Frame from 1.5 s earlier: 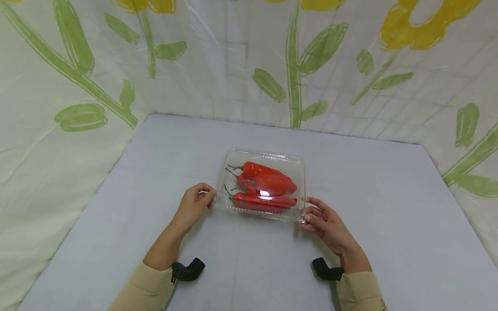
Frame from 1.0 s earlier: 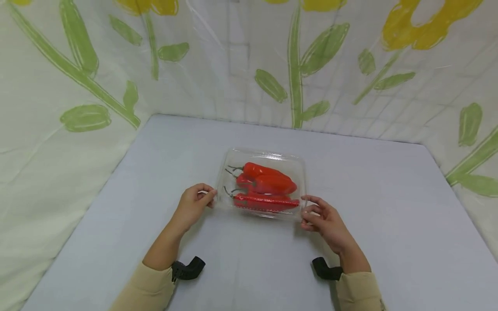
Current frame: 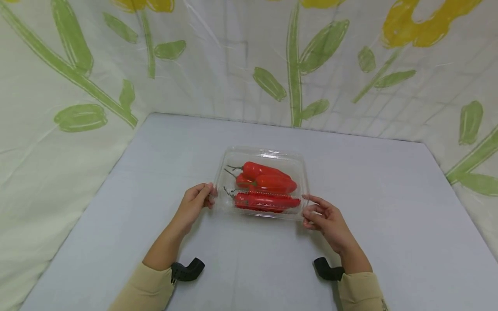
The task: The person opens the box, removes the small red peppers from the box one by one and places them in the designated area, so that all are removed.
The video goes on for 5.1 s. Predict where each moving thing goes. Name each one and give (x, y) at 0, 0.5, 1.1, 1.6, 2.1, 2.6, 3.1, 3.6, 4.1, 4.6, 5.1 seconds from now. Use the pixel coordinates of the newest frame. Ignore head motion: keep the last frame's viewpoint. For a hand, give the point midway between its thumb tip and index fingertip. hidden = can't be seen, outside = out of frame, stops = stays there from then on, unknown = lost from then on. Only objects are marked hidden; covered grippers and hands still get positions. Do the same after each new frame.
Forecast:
right hand: (300, 205) (300, 205) (300, 205) (309, 199) (310, 188) (295, 175) (275, 174) (268, 177) (265, 181) (266, 183) (266, 186)

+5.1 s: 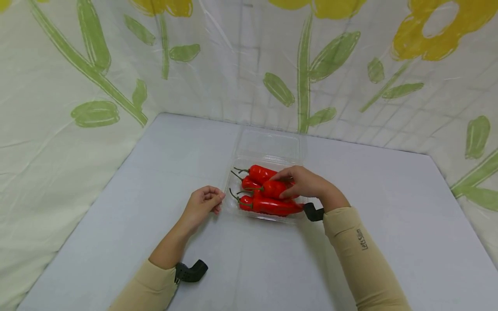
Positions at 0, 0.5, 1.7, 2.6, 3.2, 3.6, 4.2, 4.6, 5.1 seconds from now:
small red pepper: (279, 189) (280, 184) (299, 174) (317, 163) (331, 155) (337, 154) (335, 156) (331, 160) (328, 161)
right hand: (272, 190) (268, 183) (290, 166) (312, 151) (331, 142) (337, 141) (337, 147) (332, 151) (329, 153)

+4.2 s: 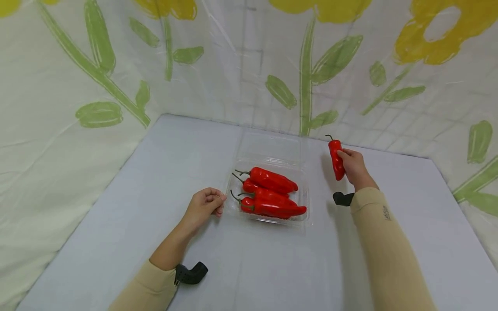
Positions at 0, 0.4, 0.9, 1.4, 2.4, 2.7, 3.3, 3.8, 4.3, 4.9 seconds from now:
small red pepper: (337, 159) (333, 162) (330, 163) stops
right hand: (339, 149) (333, 154) (330, 156) (330, 157) (334, 158) (337, 157) (335, 147) (323, 146) (309, 151) (292, 163)

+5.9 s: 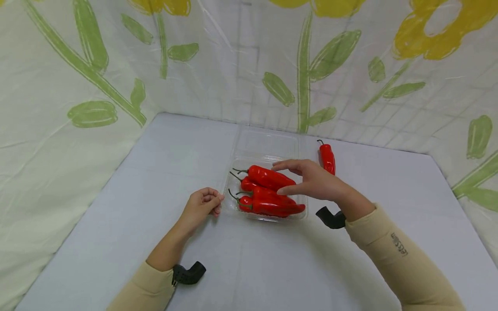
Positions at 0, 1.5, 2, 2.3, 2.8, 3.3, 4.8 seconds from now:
small red pepper: (277, 206) (277, 206) (277, 207) (277, 206) (277, 206) (274, 204) (281, 187)
right hand: (271, 182) (264, 204) (265, 208) (265, 209) (264, 209) (260, 205) (277, 180)

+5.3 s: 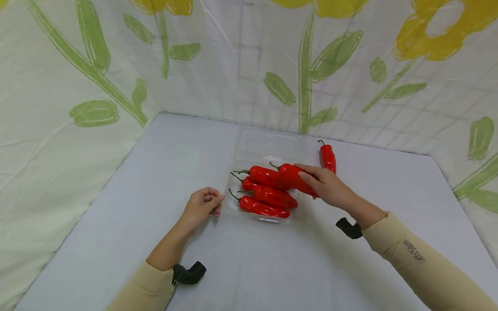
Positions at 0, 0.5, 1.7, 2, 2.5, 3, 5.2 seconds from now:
small red pepper: (297, 179) (312, 172) (343, 160) (349, 159) (358, 155) (358, 157) hidden
right hand: (293, 173) (311, 164) (344, 151) (350, 150) (361, 146) (360, 148) unknown

